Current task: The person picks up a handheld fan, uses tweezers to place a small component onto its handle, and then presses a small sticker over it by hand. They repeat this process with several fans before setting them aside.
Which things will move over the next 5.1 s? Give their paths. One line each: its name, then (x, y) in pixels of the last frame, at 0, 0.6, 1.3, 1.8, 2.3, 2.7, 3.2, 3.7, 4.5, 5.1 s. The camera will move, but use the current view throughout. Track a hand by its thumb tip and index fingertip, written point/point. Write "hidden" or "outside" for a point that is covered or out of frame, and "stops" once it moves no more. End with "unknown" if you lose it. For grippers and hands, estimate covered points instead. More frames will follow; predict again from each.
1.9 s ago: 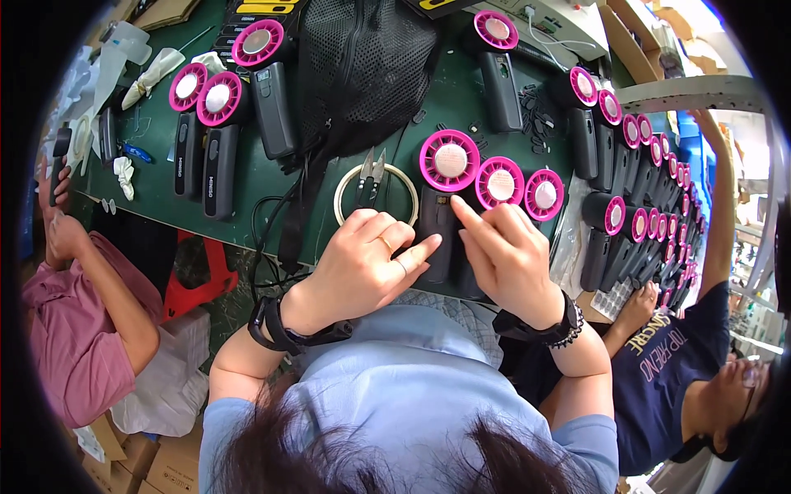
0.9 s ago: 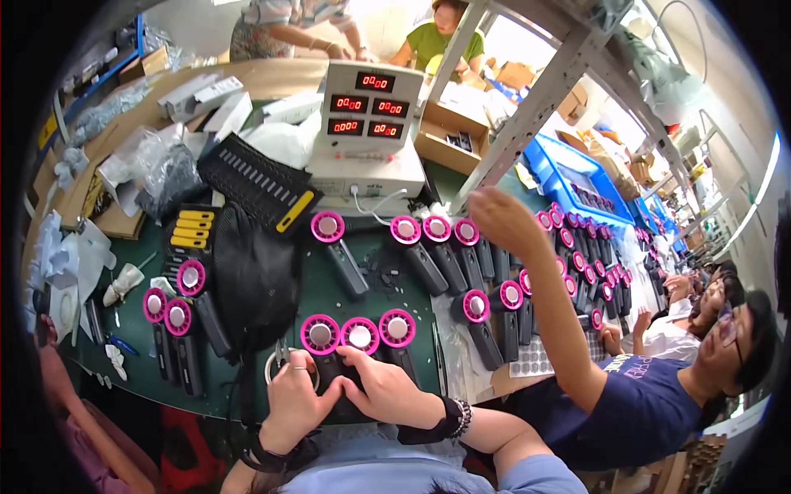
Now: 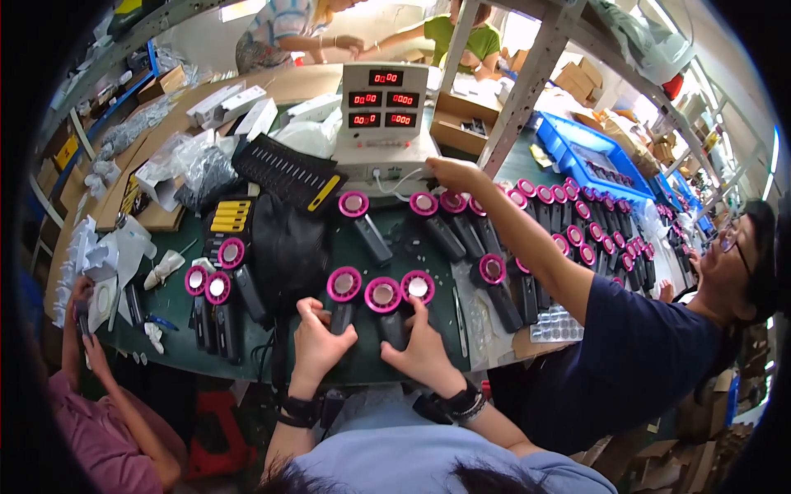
black handheld fan with pink head: (342, 304) (321, 317) (318, 316) (315, 316) (315, 318) (320, 320) (324, 324) (322, 320) (250, 328) (184, 307)
black handheld fan with pink head: (388, 317) (393, 308) (382, 303) (382, 302) (375, 305) (380, 311) (378, 312) (379, 308) (343, 299) (251, 211)
left hand: (351, 326)/(318, 305) (344, 337)/(328, 314) (321, 329)/(320, 315) (319, 328)/(319, 316) (316, 326)/(315, 316) (319, 325)/(321, 316) (327, 335)/(324, 317) (324, 337)/(322, 317) (269, 348)/(243, 323) (196, 322)/(177, 310)
right hand: (385, 345)/(412, 296) (389, 333)/(383, 311) (392, 313)/(379, 309) (391, 312)/(380, 309) (384, 315)/(373, 313) (384, 316)/(378, 315) (385, 321)/(378, 313) (382, 322)/(378, 313) (355, 335)/(349, 299) (267, 237)/(265, 203)

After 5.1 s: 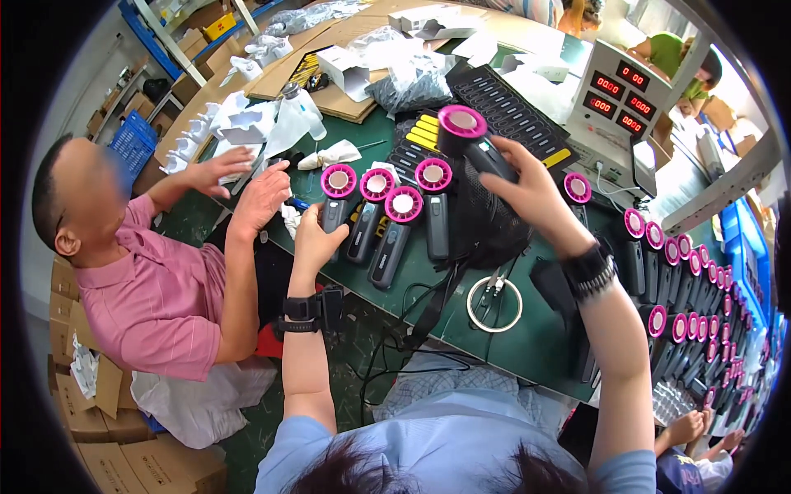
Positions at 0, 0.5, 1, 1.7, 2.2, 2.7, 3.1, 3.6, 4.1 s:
black handheld fan with pink head: (480, 147) (422, 123) (427, 133) stops
black handheld fan with pink head: (599, 327) (599, 327) (597, 330) (594, 332) (572, 297) (535, 272) (530, 275) (520, 271) (501, 268)
left hand: (343, 226)/(323, 204) (351, 216)/(330, 191) (336, 234)/(319, 203) (550, 349)/(552, 328) (561, 309)/(563, 290) (533, 292)/(537, 274) (528, 293)/(531, 278) (519, 280)/(526, 274) (504, 281)/(503, 272)
right hand: (484, 182)/(490, 143) (422, 140)/(434, 118) (526, 142)/(518, 119) (566, 361)/(609, 328) (538, 337)/(596, 295) (580, 320)/(614, 274) (578, 324)/(607, 283) (575, 326)/(601, 287) (571, 326)/(597, 289)

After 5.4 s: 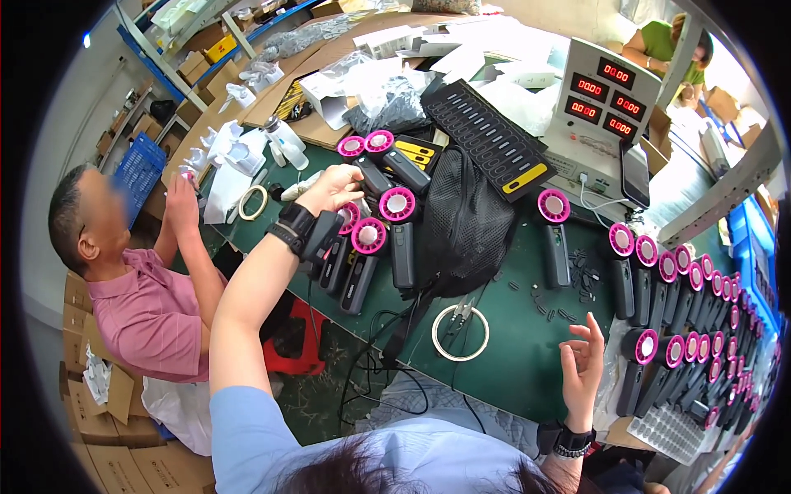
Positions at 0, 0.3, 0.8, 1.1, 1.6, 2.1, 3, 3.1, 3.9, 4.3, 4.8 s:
black handheld fan with pink head: (554, 236) (554, 236) (554, 236) (554, 236) (551, 234) (553, 221) (493, 353) stops
black handheld fan with pink head: (620, 268) (620, 268) (620, 268) (620, 268) (616, 267) (634, 263) (532, 357) (533, 357) (527, 359) stops
black handheld fan with pink head: (635, 368) (635, 368) (635, 368) (635, 368) (635, 368) (635, 368) (635, 368) (635, 368) (633, 370) (637, 370) (562, 411)
black handheld fan with pink head: (660, 373) (660, 373) (660, 373) (660, 373) (660, 373) (660, 373) (660, 373) (660, 373) (660, 372) (656, 372) (582, 385)
left hand: (360, 175)/(363, 173) (363, 193)/(364, 169) (459, 270)/(461, 233) (492, 303)/(502, 270) (554, 234)/(546, 230) (559, 223)/(547, 222) (493, 360)/(487, 299) (492, 358)/(486, 297) (498, 326)/(513, 293) (475, 317)/(483, 292) (537, 357)/(567, 320)
right hand: (565, 349)/(589, 315) (561, 344)/(583, 308) (563, 344)/(572, 312) (548, 263)/(577, 232) (609, 285)/(629, 275) (622, 281)/(645, 274) (517, 393)/(547, 351) (521, 392)/(548, 350) (623, 386)/(642, 382) (621, 388)/(639, 384) (539, 441)/(559, 422)

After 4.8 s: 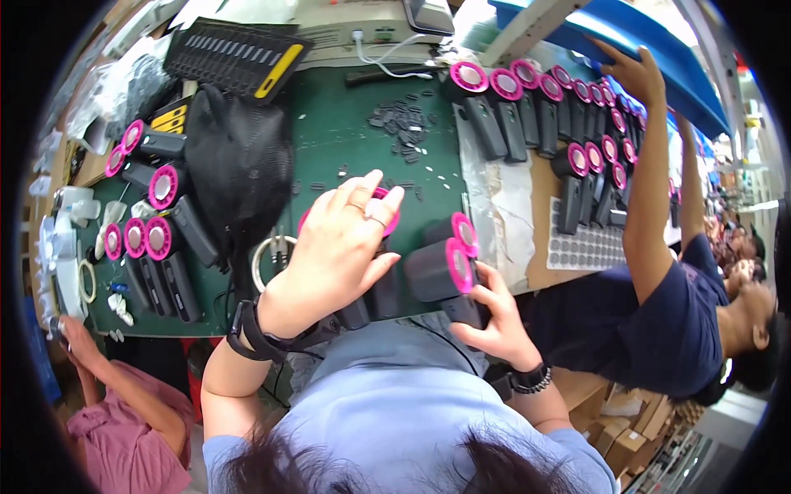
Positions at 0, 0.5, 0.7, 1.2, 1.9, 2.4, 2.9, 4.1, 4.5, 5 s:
black handheld fan with pink head: (452, 293) (432, 264) (429, 265) (415, 255) stops
left hand: (386, 250)/(393, 194) (387, 251)/(403, 200) (394, 247)/(417, 201) (423, 264)/(438, 213) (356, 260)/(337, 212) (147, 288)/(139, 282) (157, 288)/(147, 285) (157, 180)/(153, 162) (164, 173)/(163, 152) (198, 158)/(197, 132)
right hand: (454, 329)/(464, 299) (422, 290)/(447, 265) (431, 285)/(447, 259) (478, 230)/(486, 197) (527, 210)/(526, 198) (531, 218)/(529, 210) (532, 216)/(530, 210) (528, 219)/(525, 212) (528, 224)/(524, 216) (522, 222)/(518, 215)

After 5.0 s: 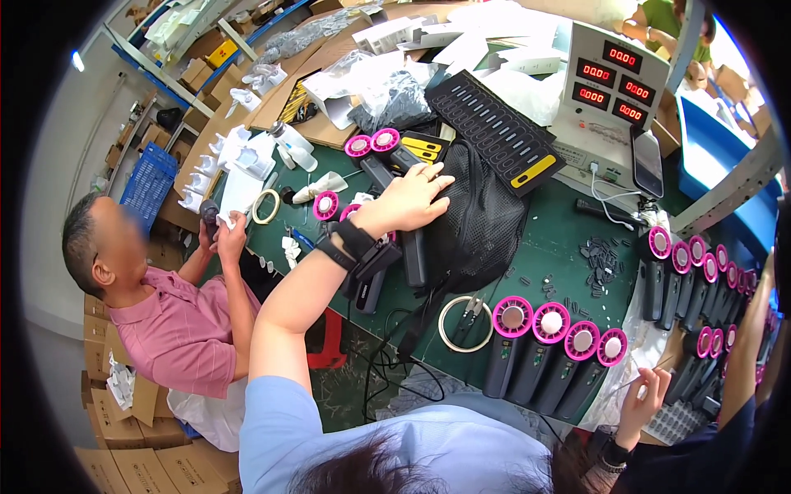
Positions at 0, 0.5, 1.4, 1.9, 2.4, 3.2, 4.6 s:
metal tweezers: (638, 379) (651, 364) (680, 325) (600, 281) (589, 277) (607, 277) (628, 390)
tiny white component: hidden hidden hidden (546, 283) (546, 282) (559, 284) (587, 384)
left hand: (440, 199)/(445, 177) (420, 191)/(416, 191) (507, 310)/(519, 290) (535, 281)/(548, 266) (537, 284)/(548, 272) (536, 286)/(548, 278) (534, 376)/(552, 361)
right hand: (643, 380)/(644, 373) (645, 383)/(645, 378) (686, 344)/(678, 311) (585, 278)/(579, 274) (573, 276)/(572, 273) (593, 277)/(590, 275) (618, 385)/(638, 383)

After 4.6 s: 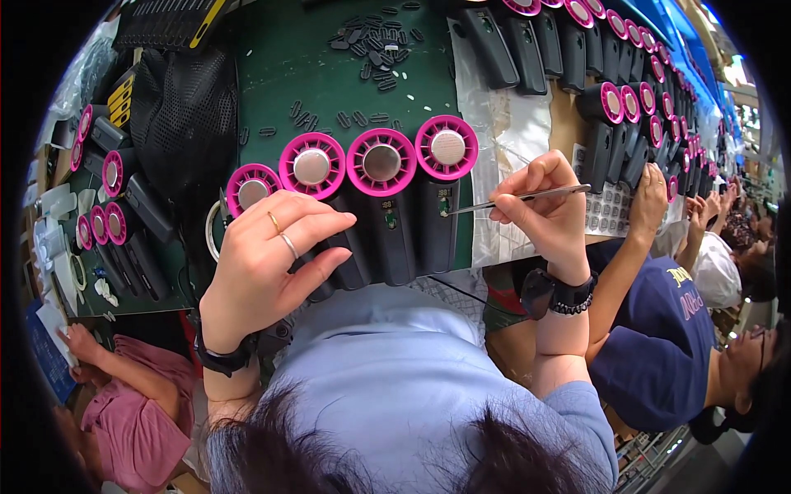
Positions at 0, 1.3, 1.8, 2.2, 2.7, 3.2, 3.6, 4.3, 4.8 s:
metal tweezers: (519, 199) (510, 180) (516, 191) (517, 211) (518, 219) (502, 245) (549, 221) (342, 252) (317, 256)
thin white tape roll: (237, 231) (237, 231) (237, 231) (237, 231) (237, 231) (237, 231) (237, 231) (227, 249) (223, 236)
right hand: (497, 197)/(532, 184) (483, 192)/(517, 168) (485, 200)/(521, 180) (484, 217)/(520, 207) (488, 225)/(523, 218) (484, 238)/(510, 247) (531, 217)/(565, 219) (335, 259)/(354, 231) (302, 264)/(312, 240)

